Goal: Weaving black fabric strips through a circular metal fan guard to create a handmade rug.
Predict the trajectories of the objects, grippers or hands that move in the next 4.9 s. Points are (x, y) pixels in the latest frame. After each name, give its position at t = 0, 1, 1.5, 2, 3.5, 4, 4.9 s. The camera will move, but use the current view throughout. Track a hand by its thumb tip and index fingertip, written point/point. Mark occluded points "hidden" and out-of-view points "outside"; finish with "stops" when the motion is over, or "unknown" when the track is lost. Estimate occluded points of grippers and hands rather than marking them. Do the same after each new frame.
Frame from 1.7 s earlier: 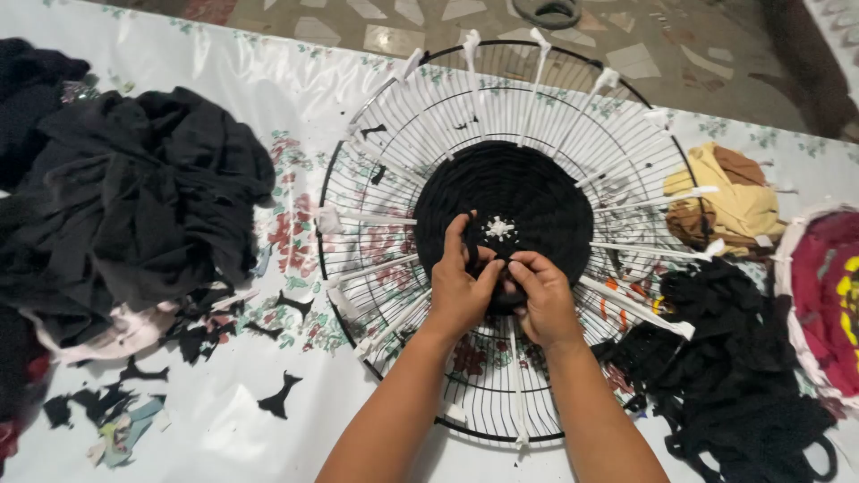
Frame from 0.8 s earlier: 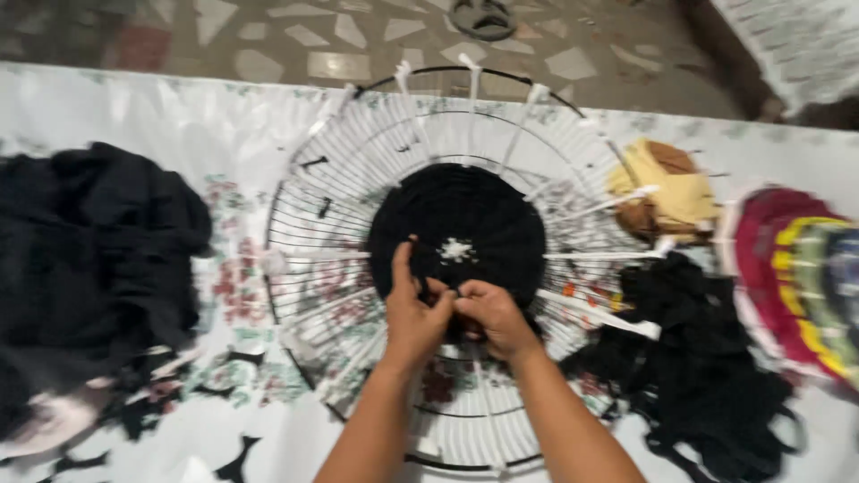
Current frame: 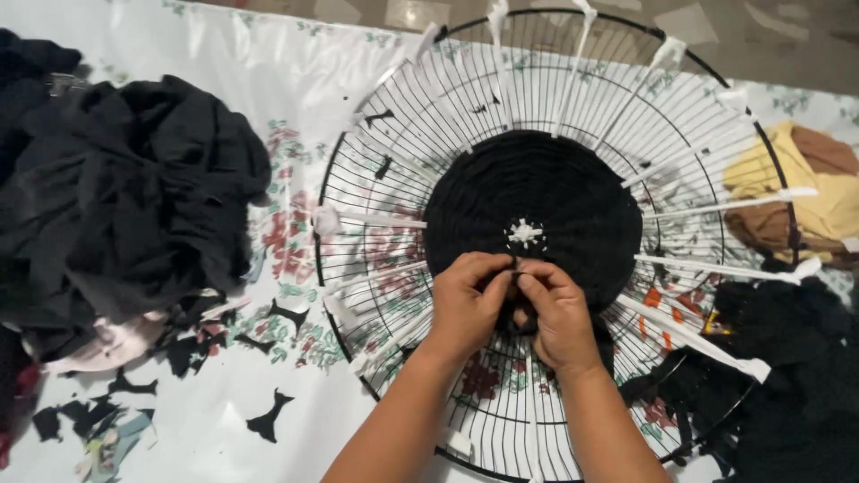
left hand: (506, 274)/(507, 259) (511, 281)/(509, 274) (515, 294)/(521, 279) (514, 282)/(521, 275) (515, 273)/(513, 280) (529, 289)/(499, 225) (540, 304)/(495, 221)
right hand: (529, 274)/(525, 268) (526, 281)/(525, 274) (529, 286)/(532, 272) (532, 289)/(532, 276) (531, 282)/(527, 277) (535, 276)/(528, 271) (564, 279)/(551, 287)

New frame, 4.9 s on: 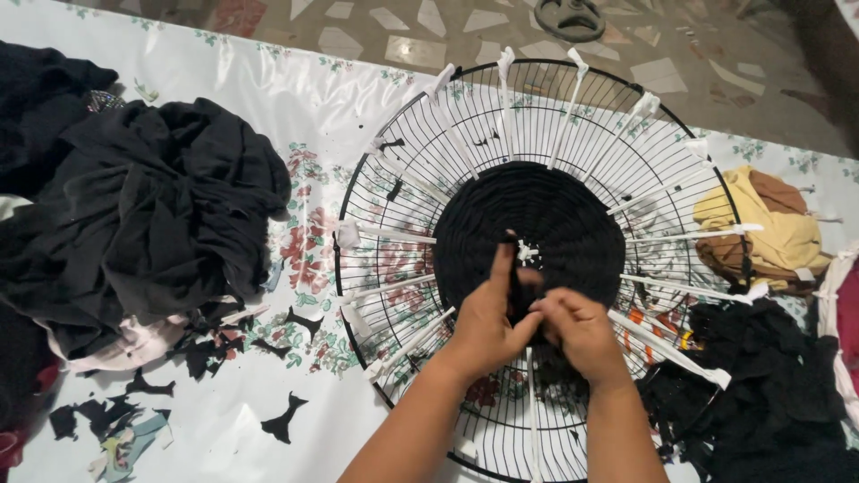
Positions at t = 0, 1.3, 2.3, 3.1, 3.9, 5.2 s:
black fabric strip: (521, 295) (519, 301) (510, 292) (550, 314) (540, 307) (535, 310)
left hand: (539, 311)/(502, 234) (452, 255)/(385, 234) (488, 274)/(441, 234) (547, 341)/(557, 278) (542, 319)/(538, 267) (519, 307)/(495, 246)
right hand: (558, 293)/(545, 300) (648, 272)/(647, 274) (557, 315)/(552, 321) (552, 307)/(545, 306) (566, 296)/(555, 305) (572, 296)/(561, 314)

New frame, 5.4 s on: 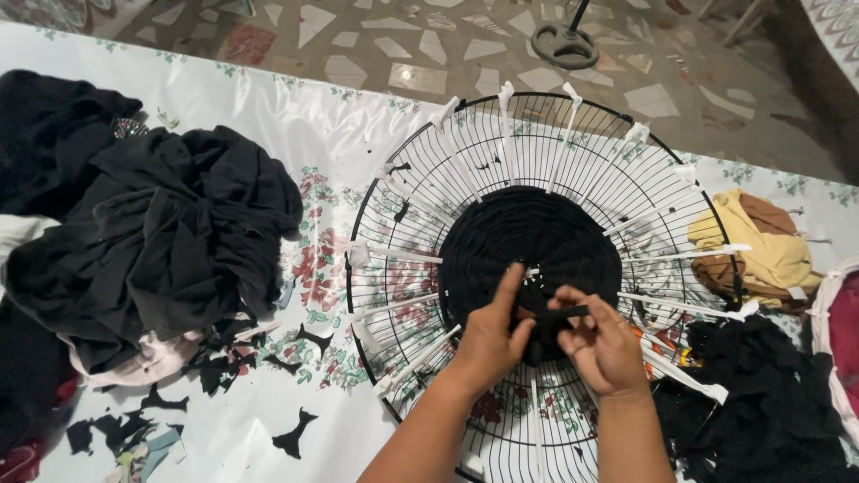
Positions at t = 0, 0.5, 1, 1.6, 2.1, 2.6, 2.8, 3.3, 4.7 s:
black fabric strip: (544, 319) (551, 318) (529, 313) (529, 309) (529, 319) (543, 324) (539, 317) (532, 320) (533, 313)
left hand: (531, 322)/(516, 262) (544, 340)/(548, 283) (528, 303)/(530, 290) (514, 294)/(519, 290) (525, 304)/(529, 297) (536, 314)/(539, 305) (533, 306)/(536, 290) (517, 296)/(522, 293) (471, 271)/(473, 277)
right hand: (594, 291)/(568, 299) (580, 298)/(581, 291) (545, 307)/(544, 298) (548, 305)/(545, 297) (540, 312)/(542, 303) (550, 309)/(552, 298) (550, 315)/(549, 298) (541, 331)/(540, 317) (593, 295)/(596, 284)

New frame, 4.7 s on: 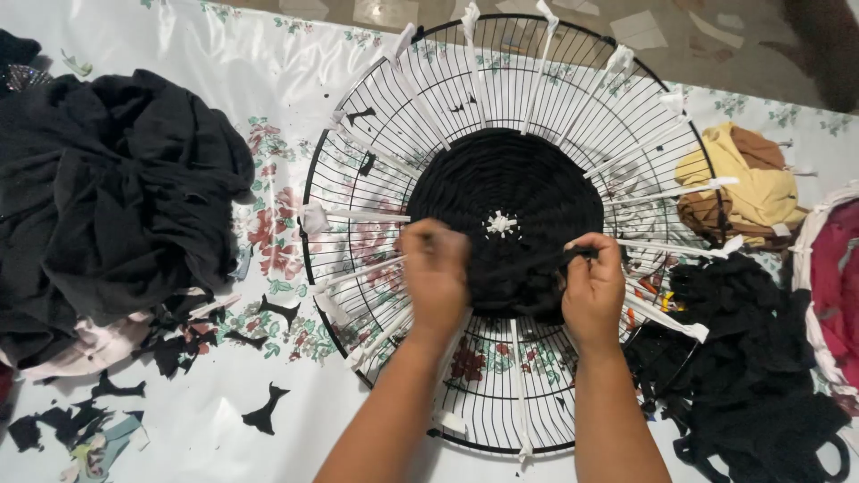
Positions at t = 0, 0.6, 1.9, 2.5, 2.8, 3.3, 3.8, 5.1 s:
black fabric strip: (513, 274) (502, 273) (499, 257) (517, 275) (491, 263) (489, 254) (521, 270) (518, 271)
left hand: (448, 231)/(450, 238) (419, 228)/(430, 237) (434, 230)/(439, 225) (500, 259)/(503, 245) (421, 224)/(429, 215) (405, 221)/(415, 217) (513, 273)/(508, 262) (511, 272)/(523, 265)
right hand: (575, 253)/(578, 242) (552, 263)/(549, 252) (561, 257)/(559, 247) (539, 272)/(535, 258) (545, 259)/(547, 250) (554, 255)/(555, 245) (539, 269)/(537, 259) (543, 263)/(535, 256)

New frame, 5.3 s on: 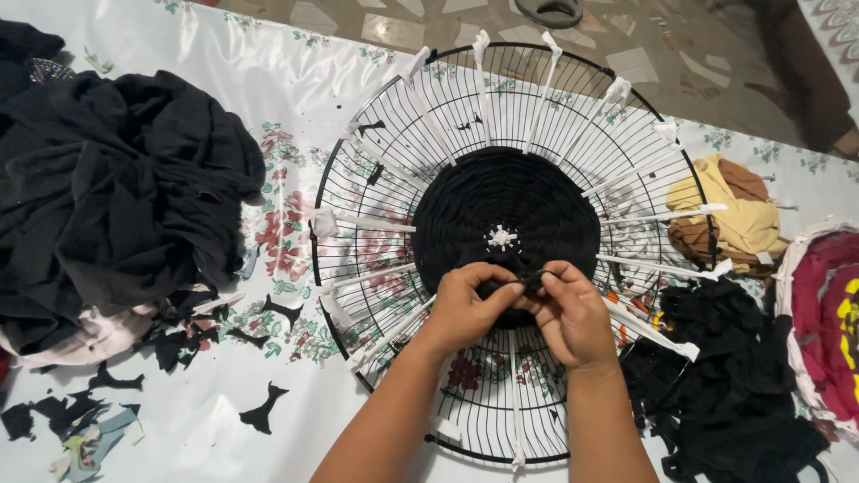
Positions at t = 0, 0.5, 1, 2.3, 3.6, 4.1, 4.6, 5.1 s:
black fabric strip: (525, 286) (529, 287) (492, 273) (505, 287) (498, 287) (509, 314) (519, 313) (483, 274)
left hand: (517, 289)/(513, 283) (518, 290)/(522, 279) (466, 244)/(470, 246) (371, 230)/(355, 209) (356, 256)/(369, 206) (357, 245)/(369, 206) (308, 224)/(323, 198) (346, 233)/(370, 210)
right hand: (551, 276)/(546, 269) (552, 269)/(546, 270) (521, 290)/(522, 280) (513, 290)/(512, 269) (489, 311)/(501, 253) (521, 362)/(501, 316) (526, 335)/(507, 299) (486, 273)/(494, 246)

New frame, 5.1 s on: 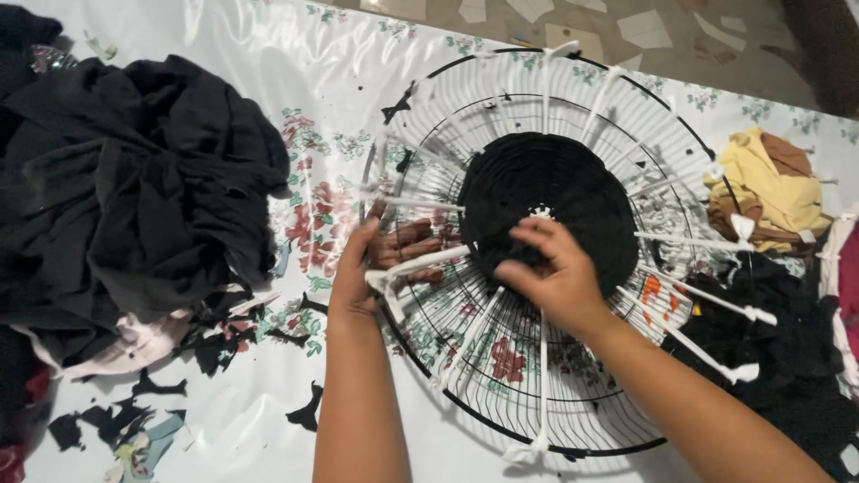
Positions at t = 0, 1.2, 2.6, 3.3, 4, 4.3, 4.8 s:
black fabric strip: (510, 258) (449, 243) (536, 287) (493, 282) (528, 301) (542, 307) (594, 274)
left hand: (370, 220)/(390, 195) (383, 234)/(404, 216) (377, 230)/(405, 218) (378, 234)/(402, 214) (381, 234)/(414, 226) (381, 234)/(406, 218) (363, 218)/(404, 212)
right hand: (514, 256)/(520, 229) (464, 260)/(458, 230) (584, 265)/(575, 253) (510, 297)/(509, 292) (568, 279)/(544, 236) (570, 317)/(553, 298) (629, 275)/(614, 235)

